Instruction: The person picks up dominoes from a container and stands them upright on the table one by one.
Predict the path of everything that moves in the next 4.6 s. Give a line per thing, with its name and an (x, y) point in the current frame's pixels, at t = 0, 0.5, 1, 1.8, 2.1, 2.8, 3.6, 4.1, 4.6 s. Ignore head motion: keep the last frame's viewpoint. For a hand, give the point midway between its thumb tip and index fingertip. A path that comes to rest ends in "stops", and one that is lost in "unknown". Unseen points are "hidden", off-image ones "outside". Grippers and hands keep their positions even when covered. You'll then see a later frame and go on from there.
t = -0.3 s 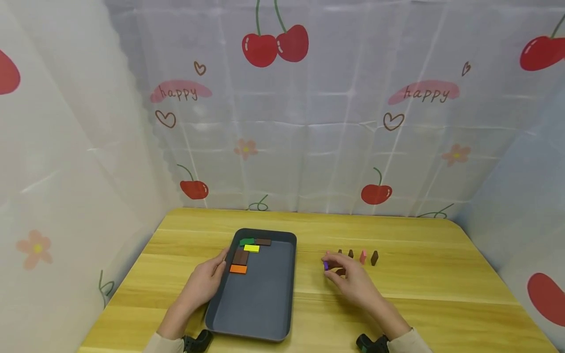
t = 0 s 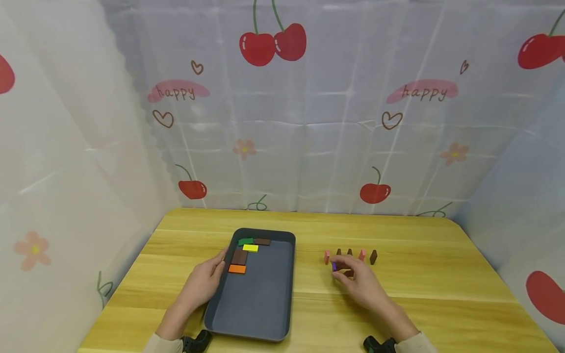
purple domino: (335, 266) (347, 265) (359, 265) (382, 259) (386, 256) stops
right hand: (333, 267) (346, 266) (358, 265) (380, 258) (385, 256) (387, 254) (386, 251) (365, 245) (323, 247)

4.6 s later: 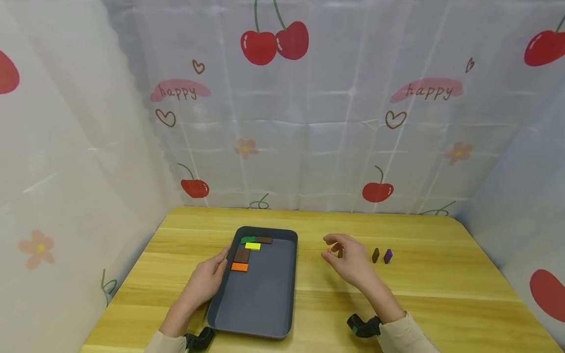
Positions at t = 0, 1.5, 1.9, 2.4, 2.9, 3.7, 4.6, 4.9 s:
brown domino: (264, 240) (263, 238) (264, 242) (267, 243) (265, 247) (262, 246) (269, 243) (275, 246)
right hand: (325, 247) (262, 240) (261, 243) (265, 245) (265, 251) (260, 247) (269, 245) (275, 249)

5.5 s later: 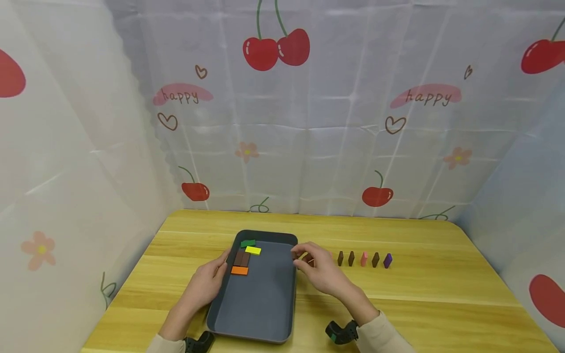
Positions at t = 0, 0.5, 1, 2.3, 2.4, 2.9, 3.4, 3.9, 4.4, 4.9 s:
brown domino: (295, 256) (313, 269) (326, 276) (332, 278) stops
right hand: (294, 258) (312, 269) (326, 274) (332, 278) (331, 278) (330, 274) (313, 270) (284, 261) (262, 254) (250, 248)

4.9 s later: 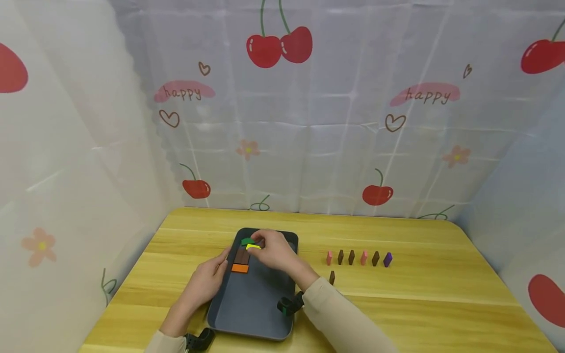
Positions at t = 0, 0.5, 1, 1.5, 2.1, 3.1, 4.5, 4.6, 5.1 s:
yellow domino: (253, 247) (251, 247) (252, 248) (253, 249) (253, 246) (259, 252) (327, 270) (331, 270) (343, 268)
right hand: (252, 245) (251, 246) (255, 248) (257, 250) (255, 246) (257, 253) (325, 271) (328, 272) (342, 269)

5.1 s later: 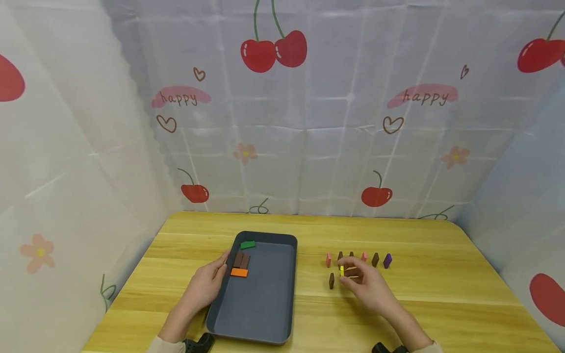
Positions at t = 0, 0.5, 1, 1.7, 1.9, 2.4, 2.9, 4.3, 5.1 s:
right hand: (340, 272) (343, 272) (342, 275) (342, 278) (342, 278) (340, 278) (336, 270) (257, 258) (238, 265)

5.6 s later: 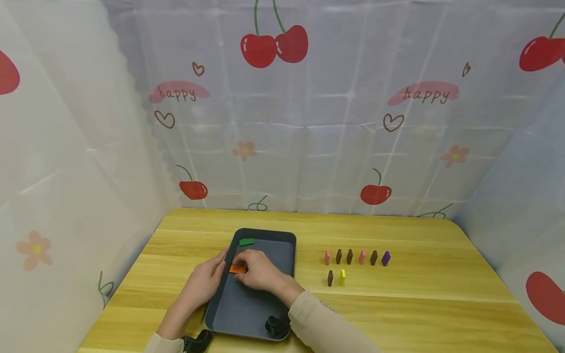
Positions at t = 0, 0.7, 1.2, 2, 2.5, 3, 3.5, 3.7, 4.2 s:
orange domino: (237, 270) (238, 275) (237, 277) (235, 275) (239, 267) (249, 265) (269, 268) (276, 276) (301, 278)
right hand: (236, 271) (236, 278) (235, 279) (233, 277) (238, 270) (249, 266) (269, 271) (276, 277) (299, 280)

